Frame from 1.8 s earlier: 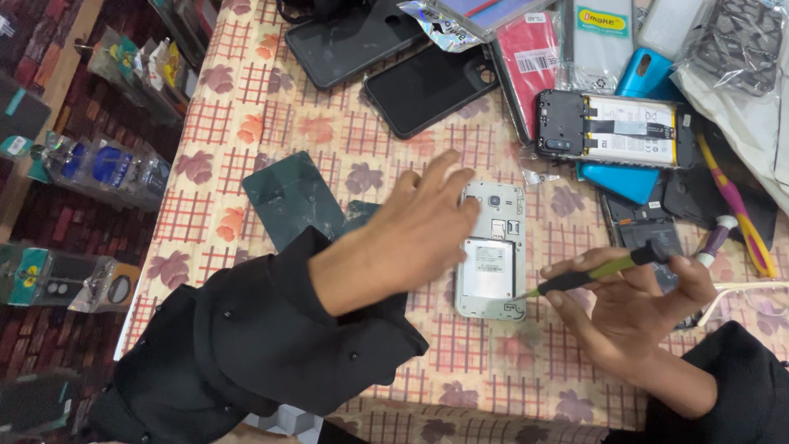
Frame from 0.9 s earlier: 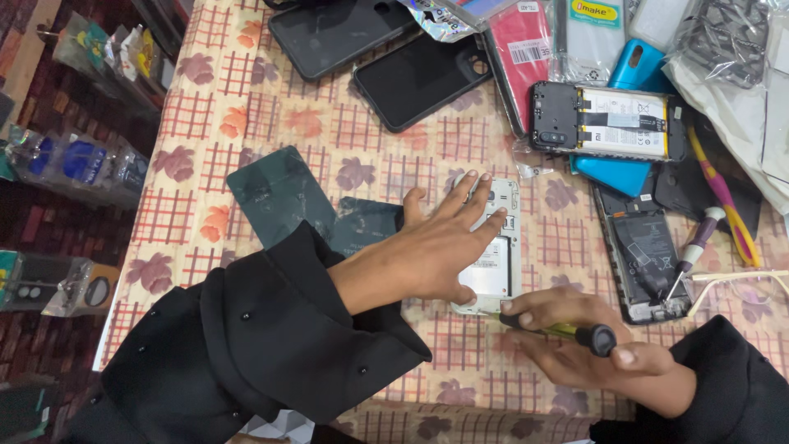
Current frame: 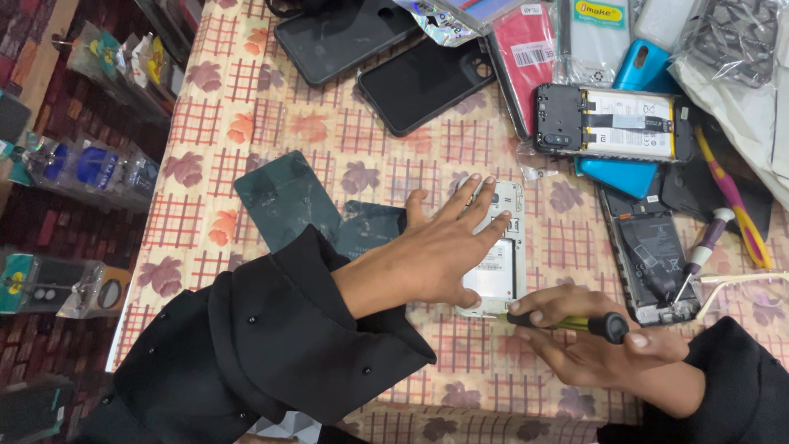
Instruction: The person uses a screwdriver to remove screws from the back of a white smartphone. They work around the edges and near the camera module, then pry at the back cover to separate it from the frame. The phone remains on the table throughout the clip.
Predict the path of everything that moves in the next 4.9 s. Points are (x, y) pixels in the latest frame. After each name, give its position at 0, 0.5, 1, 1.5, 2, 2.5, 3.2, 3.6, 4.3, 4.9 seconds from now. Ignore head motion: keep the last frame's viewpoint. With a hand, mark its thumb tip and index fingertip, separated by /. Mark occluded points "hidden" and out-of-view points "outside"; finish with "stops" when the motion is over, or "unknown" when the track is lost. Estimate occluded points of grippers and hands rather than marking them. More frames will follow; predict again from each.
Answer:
black and yellow-green screwdriver: (562, 322) (565, 324) (568, 323) (557, 325) (554, 318) (539, 326) (548, 316) (555, 307) (552, 319) (551, 324)
right hand: (539, 346)/(543, 315) (568, 348)/(545, 326) (533, 339)/(545, 314) (596, 348)/(545, 330) (530, 342)/(574, 308) (527, 339)/(582, 313) (530, 332)/(589, 310) (529, 338)/(600, 297) (526, 340)/(604, 320) (524, 345)/(608, 325)

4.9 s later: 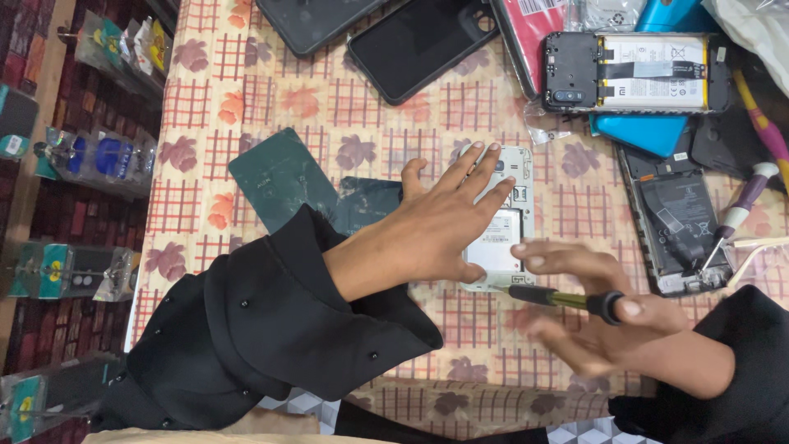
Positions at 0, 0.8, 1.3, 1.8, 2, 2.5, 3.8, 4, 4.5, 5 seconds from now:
black and yellow-green screwdriver: (562, 300) (630, 302) (620, 252) (594, 245) (592, 250) (589, 256) (598, 223) (598, 225) (602, 234) (587, 291)
left hand: (473, 284)/(503, 179) (472, 280)/(498, 224) (474, 286)/(483, 266) (486, 290)/(499, 245) (481, 297)/(499, 254) (484, 298)/(478, 288) (485, 294)/(496, 264) (485, 298)/(497, 264) (473, 295)/(483, 271) (466, 294)/(474, 287)
right hand: (534, 321)/(623, 300) (722, 314)/(596, 288) (563, 259)/(666, 249) (552, 253)/(634, 230) (547, 259)/(629, 244) (542, 265)/(631, 250) (552, 244)/(652, 206) (551, 244)/(651, 210) (556, 252)/(658, 227) (621, 317)/(574, 260)

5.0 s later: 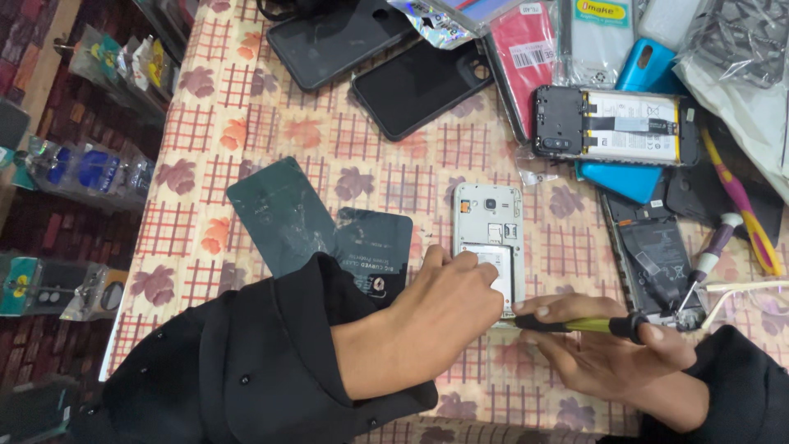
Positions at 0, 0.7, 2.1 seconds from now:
black and yellow-green screwdriver: (579, 324) (544, 363) (600, 244)
left hand: (462, 323)/(470, 316) (464, 306)/(471, 305) (468, 305)/(505, 268)
right hand: (613, 352)/(567, 293) (547, 381)/(537, 362) (583, 260)/(656, 222)

